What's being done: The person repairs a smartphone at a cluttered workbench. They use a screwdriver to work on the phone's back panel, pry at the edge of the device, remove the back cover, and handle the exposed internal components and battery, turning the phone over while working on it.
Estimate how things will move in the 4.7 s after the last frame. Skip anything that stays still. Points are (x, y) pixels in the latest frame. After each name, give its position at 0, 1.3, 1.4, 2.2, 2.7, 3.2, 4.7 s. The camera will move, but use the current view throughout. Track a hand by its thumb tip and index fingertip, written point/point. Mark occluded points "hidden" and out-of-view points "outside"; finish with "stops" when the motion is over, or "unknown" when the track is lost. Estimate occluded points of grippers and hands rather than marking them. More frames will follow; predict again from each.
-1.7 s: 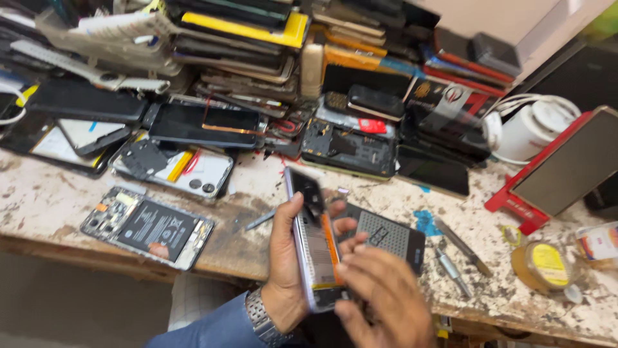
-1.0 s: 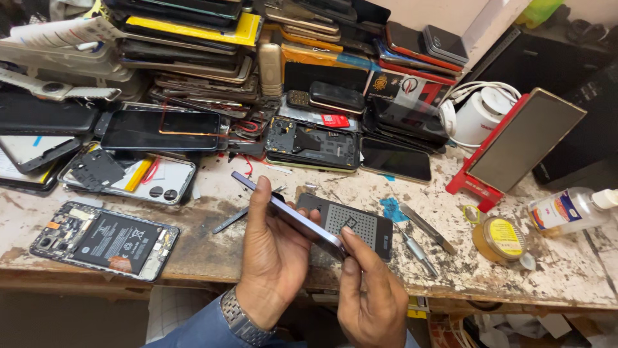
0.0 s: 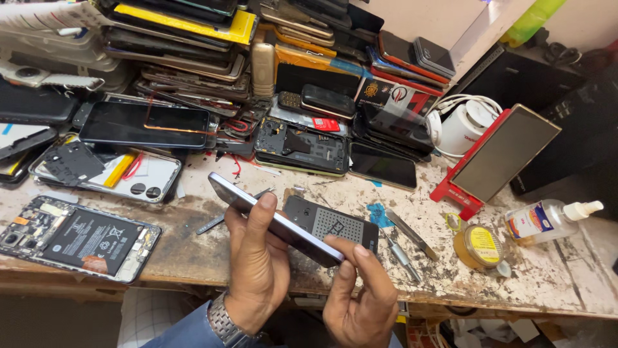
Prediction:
smartphone with exposed battery: (277, 221) (266, 223) (267, 223) (271, 224) (272, 226) (271, 225) (312, 185)
lavender phone back frame: (277, 217) (266, 223) (267, 223) (271, 224) (272, 226) (271, 225) (312, 185)
silver precision screwdriver: (402, 258) (402, 258) (402, 258) (402, 258) (402, 258) (402, 258) (353, 253)
left hand: (264, 199)/(254, 191) (238, 175)/(310, 164) (239, 173)/(314, 164) (241, 172)/(325, 169) (239, 175)/(325, 166) (231, 179)/(316, 164) (288, 160)/(337, 158)
right hand: (342, 262)/(363, 252) (271, 328)/(306, 301) (273, 329)/(307, 304) (276, 332)/(312, 304) (277, 327)/(319, 302) (304, 307)/(309, 280) (353, 261)/(359, 246)

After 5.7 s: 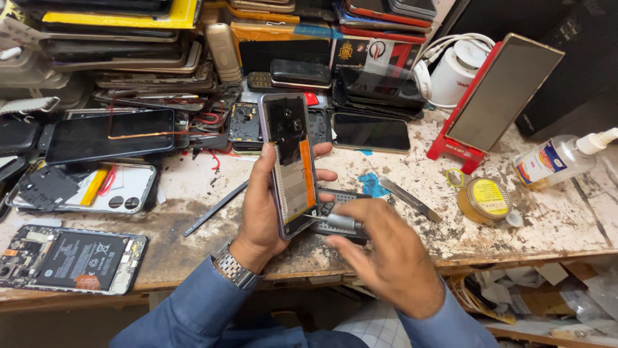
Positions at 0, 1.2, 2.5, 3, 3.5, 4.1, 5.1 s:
smartphone with exposed battery: (291, 165) (284, 164) (282, 163) (283, 163) (284, 163) (286, 165) (292, 185)
lavender phone back frame: (291, 165) (284, 164) (282, 163) (283, 163) (284, 163) (286, 165) (292, 185)
left hand: (262, 145)/(312, 134) (241, 140)/(310, 129) (243, 142)/(309, 127) (244, 141)/(308, 131) (245, 142)/(310, 130) (250, 143)/(310, 131) (277, 161)/(316, 170)
right hand: (331, 244)/(343, 214) (336, 229)/(342, 212) (337, 242)/(331, 217) (335, 237)/(334, 213) (334, 233)/(338, 206) (342, 217)/(342, 199) (338, 225)/(340, 212)

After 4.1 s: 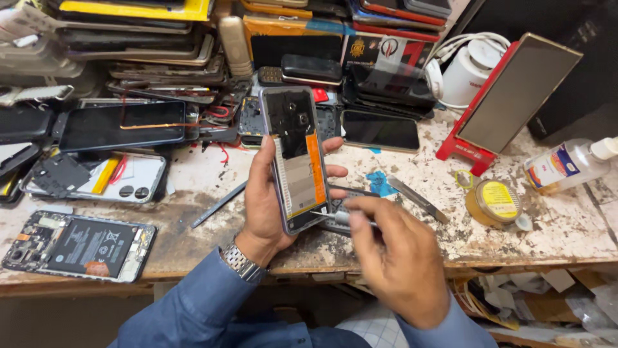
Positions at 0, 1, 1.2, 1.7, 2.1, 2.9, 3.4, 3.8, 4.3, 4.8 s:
smartphone with exposed battery: (296, 160) (301, 181) (294, 179) (271, 172) (284, 188) (274, 178) (275, 180) (266, 173) stops
lavender phone back frame: (296, 160) (301, 181) (294, 179) (271, 172) (284, 188) (270, 179) (274, 175) (267, 167) (270, 163) (276, 161)
silver precision screwdriver: (344, 218) (349, 214) (381, 214) (405, 214) (403, 225) stops
left hand: (262, 137)/(321, 127) (287, 156)/(325, 166) (277, 153)/(317, 164) (219, 139)/(299, 132) (246, 147)/(300, 158) (283, 148)/(291, 159) (268, 160)/(278, 148) (281, 157)/(261, 151) (296, 166)/(255, 150) (304, 166)/(253, 148)
right hand: (350, 214)/(351, 195) (346, 222)/(348, 210) (377, 220)/(379, 207) (402, 217)/(411, 213) (347, 228)/(351, 223) (337, 216)/(341, 218) (342, 206)/(363, 210) (342, 206)/(360, 197) (343, 212)/(347, 187) (343, 207)/(349, 202)

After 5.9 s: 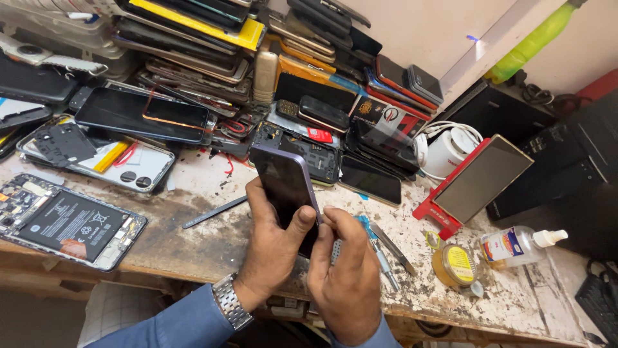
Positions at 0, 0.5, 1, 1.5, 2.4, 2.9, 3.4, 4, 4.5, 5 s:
smartphone with exposed battery: (288, 196) (304, 205) (315, 208) (326, 214) (273, 192) (268, 199) (269, 197) (272, 203) (292, 208) (291, 208)
lavender phone back frame: (309, 191) (330, 195) (333, 189) (341, 194) (274, 190) (281, 191) (285, 195) (293, 207) (317, 218) (319, 213)
left hand: (311, 212)/(281, 179) (324, 222)/(291, 179) (341, 244)/(298, 180) (342, 248)/(304, 182) (273, 208)/(296, 141) (262, 190)/(301, 157) (284, 210)/(302, 164) (296, 224)/(300, 173) (323, 247)/(305, 182) (326, 245)/(303, 182)
right hand: (321, 225)/(335, 206) (334, 214)/(354, 192) (354, 213)/(375, 191) (374, 213)/(394, 186) (290, 260)/(317, 213) (294, 255)/(316, 217) (299, 262)/(316, 226) (338, 233)/(341, 204) (280, 243)/(305, 194) (291, 247)/(302, 199)

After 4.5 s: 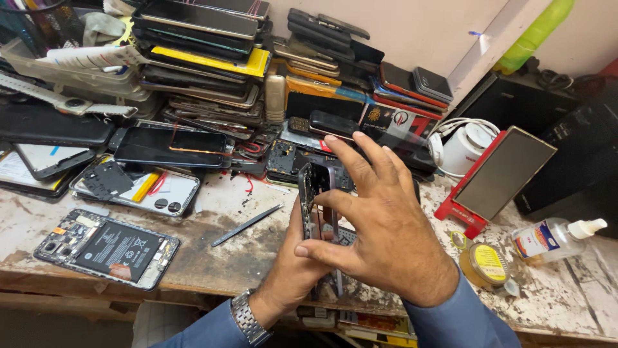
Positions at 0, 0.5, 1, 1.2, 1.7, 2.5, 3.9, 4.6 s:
smartphone with exposed battery: (310, 220) (309, 220) (313, 217) (312, 216) (309, 203) (299, 190) (301, 270) (300, 347)
lavender phone back frame: (335, 227) (337, 223) (343, 221) (341, 222) (330, 196) (317, 197) (304, 276) (316, 346)
left hand: (344, 255)/(321, 193) (347, 253)/(319, 194) (349, 248)/(314, 182) (351, 246)/(316, 176) (348, 234)/(317, 178) (335, 230)/(315, 183) (292, 233)/(344, 240) (302, 326)/(312, 298)
right hand: (299, 254)/(320, 206) (311, 257)/(318, 211) (319, 246)/(318, 209) (317, 242)/(317, 205) (320, 240)/(316, 208) (317, 224)/(309, 187) (327, 215)/(326, 202) (343, 279)/(338, 271)

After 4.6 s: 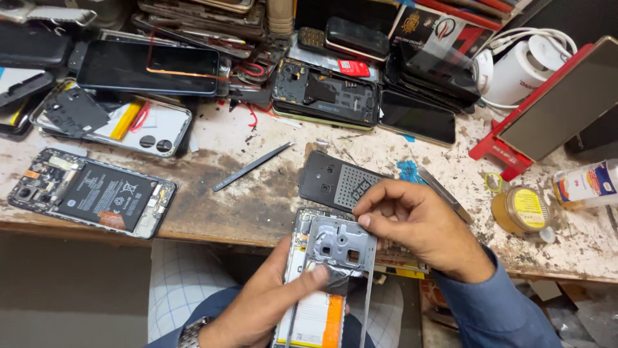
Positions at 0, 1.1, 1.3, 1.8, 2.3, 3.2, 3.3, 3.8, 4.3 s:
smartphone with exposed battery: (317, 288) (317, 276) (325, 275) (321, 271) (319, 272) (418, 193) (444, 186) (434, 217) (401, 190)
lavender phone back frame: (333, 288) (312, 283) (303, 279) (296, 278) (295, 278) (326, 190) (335, 174) (359, 176) (361, 185)
left hand: (319, 270)/(328, 239) (333, 295)/(290, 197) (317, 287)/(291, 198) (308, 295)/(280, 198) (305, 297)/(279, 198) (320, 125)/(336, 122) (356, 129)/(348, 107) (364, 199)/(375, 140) (357, 145)/(383, 144)
right hand: (364, 222)/(358, 212) (345, 214)/(345, 203) (351, 211)/(348, 202) (330, 286)/(314, 245) (343, 271)/(329, 249) (430, 207)/(442, 182) (447, 213)/(473, 199) (451, 244)/(452, 237) (423, 207)/(424, 200)

